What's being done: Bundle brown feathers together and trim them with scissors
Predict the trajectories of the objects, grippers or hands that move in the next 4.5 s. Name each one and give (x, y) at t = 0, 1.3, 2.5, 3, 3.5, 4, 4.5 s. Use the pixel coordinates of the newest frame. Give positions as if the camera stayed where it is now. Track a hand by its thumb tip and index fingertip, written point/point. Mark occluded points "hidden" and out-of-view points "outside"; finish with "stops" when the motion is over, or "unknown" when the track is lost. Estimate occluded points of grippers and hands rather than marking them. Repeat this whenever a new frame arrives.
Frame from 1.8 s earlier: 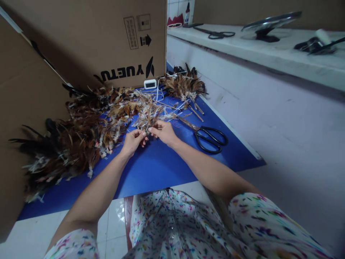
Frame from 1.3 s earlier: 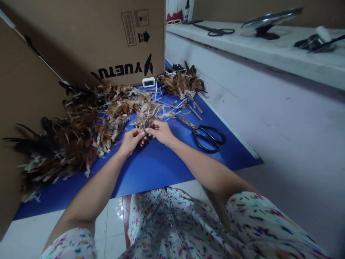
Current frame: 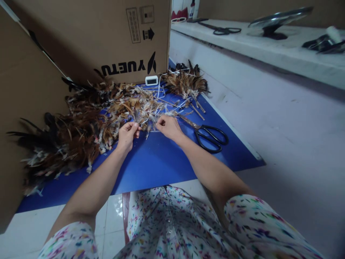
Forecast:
left hand: (140, 123)/(138, 127) (144, 126)/(141, 129) (148, 129)/(146, 132) (150, 131)/(147, 134) (139, 123)/(137, 126) stops
right hand: (158, 124)/(158, 126) (154, 124)/(148, 125) (148, 127)/(148, 126) (148, 128)/(149, 129) (152, 125)/(150, 124) (151, 130)/(147, 132) (154, 125)/(152, 126)

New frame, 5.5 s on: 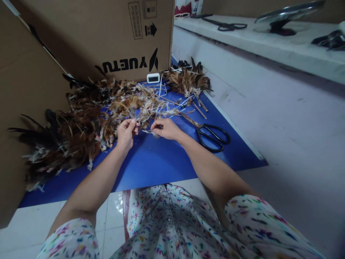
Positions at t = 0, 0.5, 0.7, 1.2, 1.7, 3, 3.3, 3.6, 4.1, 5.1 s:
small bundle of brown feathers: (136, 115) (130, 113) stops
right hand: (155, 130)/(151, 131) (152, 121)/(147, 120) (146, 120)/(145, 122) (159, 111)/(158, 112) (170, 115)/(165, 115) (177, 113)/(169, 113) (173, 112)/(166, 111) (168, 115)/(162, 115) (156, 124)/(158, 123) (168, 118)/(165, 117)

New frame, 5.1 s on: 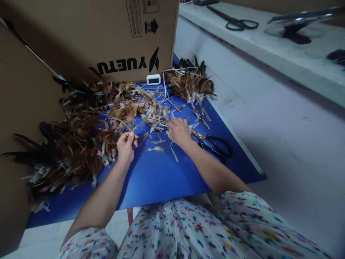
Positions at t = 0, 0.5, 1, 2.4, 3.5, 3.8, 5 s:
small bundle of brown feathers: (132, 127) (131, 127) (131, 127) (133, 127) (138, 129) (141, 129) (151, 133)
left hand: (135, 133)/(133, 136) (135, 133)/(134, 135) (135, 133)/(134, 136) (136, 133)/(135, 136) (141, 135)/(138, 137) (142, 136)/(140, 139) (145, 139)/(144, 143)
right hand: (170, 128)/(167, 127) (152, 132)/(150, 130) (152, 121)/(151, 122) (150, 116)/(153, 116) (148, 132)/(144, 132) (150, 133)/(145, 134) (149, 139)/(146, 134)

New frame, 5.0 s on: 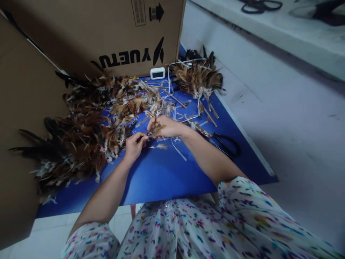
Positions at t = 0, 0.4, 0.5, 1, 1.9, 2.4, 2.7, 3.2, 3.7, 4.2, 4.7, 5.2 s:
small bundle of brown feathers: (154, 130) (155, 130) (155, 130) (155, 131) (146, 124) (135, 121) (140, 122) (148, 123) (153, 128) (155, 126) (156, 127) (153, 125)
left hand: (148, 136)/(147, 140) (148, 136)/(147, 140) (148, 136)/(147, 140) (148, 137)/(148, 140) (144, 133)/(143, 137) (137, 130)/(137, 134) (141, 131)/(141, 136) (147, 134)/(147, 138) (153, 140)/(151, 143) (153, 137)/(152, 139) (154, 140)/(153, 142) (152, 140)/(149, 139)
right hand: (152, 136)/(149, 131) (153, 136)/(150, 132) (153, 136)/(150, 132) (149, 137)/(150, 133) (146, 136)/(147, 131) (144, 129)/(145, 120) (139, 132)/(142, 134) (144, 132)/(147, 135) (150, 136)/(154, 141) (150, 134)/(153, 138) (151, 137)/(155, 139) (153, 134)/(153, 134)

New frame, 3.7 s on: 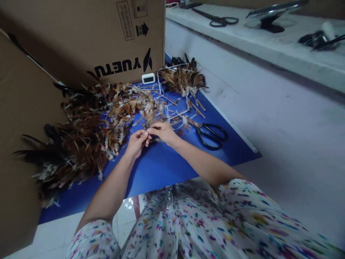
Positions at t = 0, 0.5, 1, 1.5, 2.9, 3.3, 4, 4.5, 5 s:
small bundle of brown feathers: (149, 122) (151, 121) (152, 121) (148, 119) (140, 119) (147, 120) (150, 121) stops
left hand: (150, 133)/(149, 136) (150, 131)/(149, 134) (151, 133)/(150, 136) (150, 133)/(146, 133) (143, 129)/(141, 130) (148, 131)/(145, 133) (149, 132)/(147, 135) stops
right hand: (147, 129)/(151, 134) (147, 129)/(150, 133) (148, 129)/(152, 133) (149, 128)/(150, 129) (155, 129)/(150, 129) (154, 125)/(151, 128) (154, 126)/(152, 129) (153, 127)/(152, 130) (157, 117)/(156, 118)

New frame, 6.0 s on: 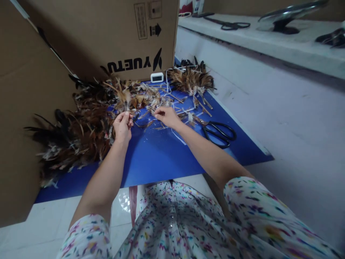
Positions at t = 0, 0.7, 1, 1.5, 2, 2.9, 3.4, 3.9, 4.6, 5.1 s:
small bundle of brown feathers: (125, 100) (122, 102) (130, 104) (145, 107) (151, 108) (151, 109) (155, 111) stops
left hand: (130, 111)/(130, 113) (129, 111)/(129, 114) (135, 113)/(134, 116) (145, 118)/(144, 120) (151, 122)/(148, 123) (150, 121)/(148, 123) (152, 122)/(150, 125) (154, 123)/(152, 126) stops
right hand: (155, 115)/(154, 115) (145, 114)/(144, 114) (149, 113)/(148, 113) (155, 121)/(153, 120) (155, 123)/(153, 121) (151, 121)/(153, 120) (155, 116)/(154, 118) (155, 117)/(153, 120) stops

